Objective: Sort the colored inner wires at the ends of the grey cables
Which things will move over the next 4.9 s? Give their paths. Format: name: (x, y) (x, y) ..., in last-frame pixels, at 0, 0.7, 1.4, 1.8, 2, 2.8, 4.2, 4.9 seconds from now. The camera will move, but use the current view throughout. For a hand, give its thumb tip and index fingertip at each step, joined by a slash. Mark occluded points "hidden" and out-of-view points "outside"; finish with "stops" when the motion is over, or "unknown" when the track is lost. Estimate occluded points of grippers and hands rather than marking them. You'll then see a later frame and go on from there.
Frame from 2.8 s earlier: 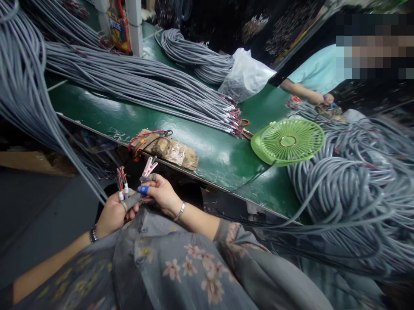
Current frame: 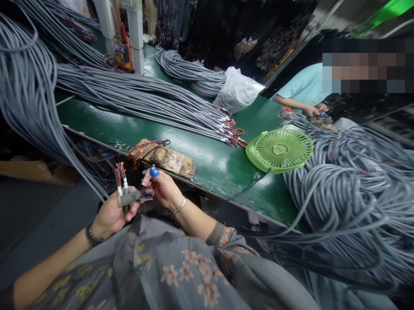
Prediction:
bunch of grey cables with colored wire ends: (128, 195) (126, 204) (126, 195) (127, 196) (128, 196) (126, 198) (127, 196) (123, 200)
left hand: (140, 192)/(136, 196) (138, 197)/(135, 207) (139, 193)/(136, 198) (140, 194)/(137, 198) (141, 194)/(137, 200) (139, 194)/(135, 197) (142, 194)/(136, 198) (138, 197)/(133, 200)

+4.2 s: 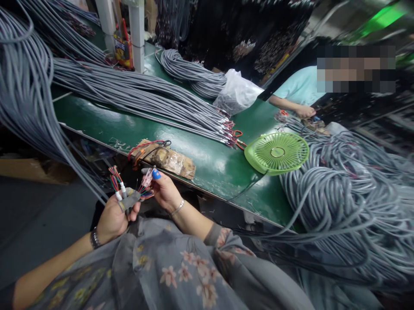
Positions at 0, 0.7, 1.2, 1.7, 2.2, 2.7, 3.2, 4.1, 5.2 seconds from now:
bunch of grey cables with colored wire ends: (127, 197) (124, 202) (129, 200) (130, 201) (130, 201) (131, 200) (126, 202) (132, 207) (130, 200)
left hand: (143, 195)/(136, 199) (140, 198)/(133, 201) (144, 197)/(137, 198) (144, 199)/(136, 202) (141, 200)/(135, 201) (143, 200)/(136, 200) (140, 198)/(133, 204) (147, 207)/(139, 214) (144, 199)/(137, 202)
right hand: (149, 167)/(146, 177) (149, 166)/(146, 177) (153, 163)/(143, 175) (152, 162)/(144, 171) (154, 161)/(143, 173) (151, 160)/(145, 173) (152, 161)/(143, 173) (135, 200)/(140, 197) (147, 178)/(142, 187)

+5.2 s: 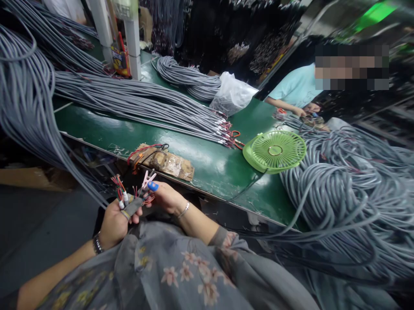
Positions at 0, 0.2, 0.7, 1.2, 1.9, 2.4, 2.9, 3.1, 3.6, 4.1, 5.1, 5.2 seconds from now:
left hand: (144, 202)/(137, 206) (144, 204)/(137, 211) (142, 205)/(136, 212) (143, 206)/(136, 213) (144, 200)/(138, 205) (144, 199)/(140, 203) (143, 202)/(137, 208) (140, 200)/(136, 204) (144, 205)/(137, 215) (145, 207)/(139, 214) (147, 199)/(141, 204) (146, 199)/(140, 205)
right hand: (146, 181)/(142, 191) (139, 197)/(143, 196) (136, 198)/(143, 197) (136, 198)/(140, 197) (153, 166)/(145, 182) (150, 163)/(144, 175) (150, 166)/(142, 177) (150, 168)/(143, 179) (136, 198)/(142, 196) (138, 201)/(145, 199) (153, 163)/(142, 177) (154, 163)/(142, 177)

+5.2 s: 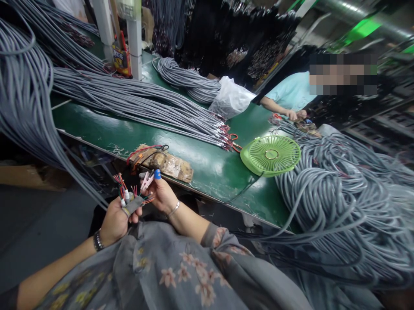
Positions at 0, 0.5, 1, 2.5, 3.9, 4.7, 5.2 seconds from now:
bunch of grey cables with colored wire ends: (131, 202) (133, 211) (129, 207) (127, 210) (120, 209) (130, 204) (126, 209)
left hand: (146, 200)/(139, 206) (143, 212)/(138, 217) (143, 205)/(138, 214) (145, 204)/(139, 214) (135, 203)/(131, 208) (145, 200)/(143, 209) (139, 204)/(139, 212)
right hand: (154, 164)/(141, 177) (144, 200)/(143, 201) (145, 201)/(144, 200) (133, 198)/(140, 200) (152, 177)/(148, 191) (149, 166)/(142, 179) (149, 169)/(141, 180)

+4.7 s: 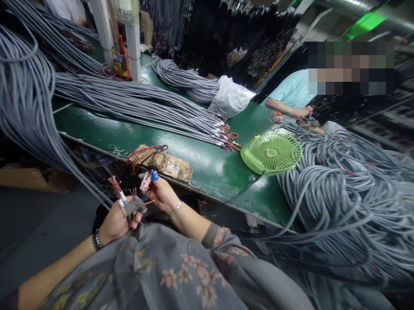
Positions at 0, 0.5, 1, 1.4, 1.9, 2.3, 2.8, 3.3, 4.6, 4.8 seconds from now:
right hand: (149, 166)/(142, 180) (148, 169)/(140, 181) (148, 166)/(139, 177) (151, 165)/(140, 179) (148, 167)/(140, 179) (151, 165)/(139, 178) (150, 170)/(142, 182) (150, 167)/(141, 179) (143, 190)/(144, 195) (149, 174)/(143, 186)

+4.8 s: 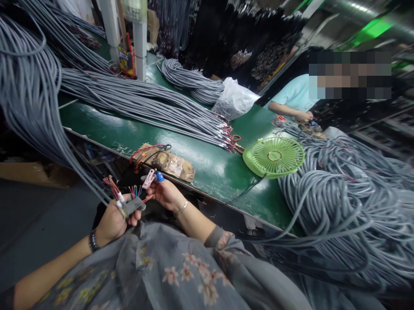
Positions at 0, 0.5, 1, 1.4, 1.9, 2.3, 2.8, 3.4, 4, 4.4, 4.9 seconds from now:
right hand: (152, 172)/(145, 184) (152, 165)/(141, 177) (154, 164)/(142, 177) (150, 171)/(143, 181) (138, 195)/(144, 195) (153, 171)/(147, 184) (151, 164)/(145, 176) (145, 197)/(144, 197) (143, 202)/(146, 200) (139, 197)/(146, 198) (153, 169)/(145, 182)

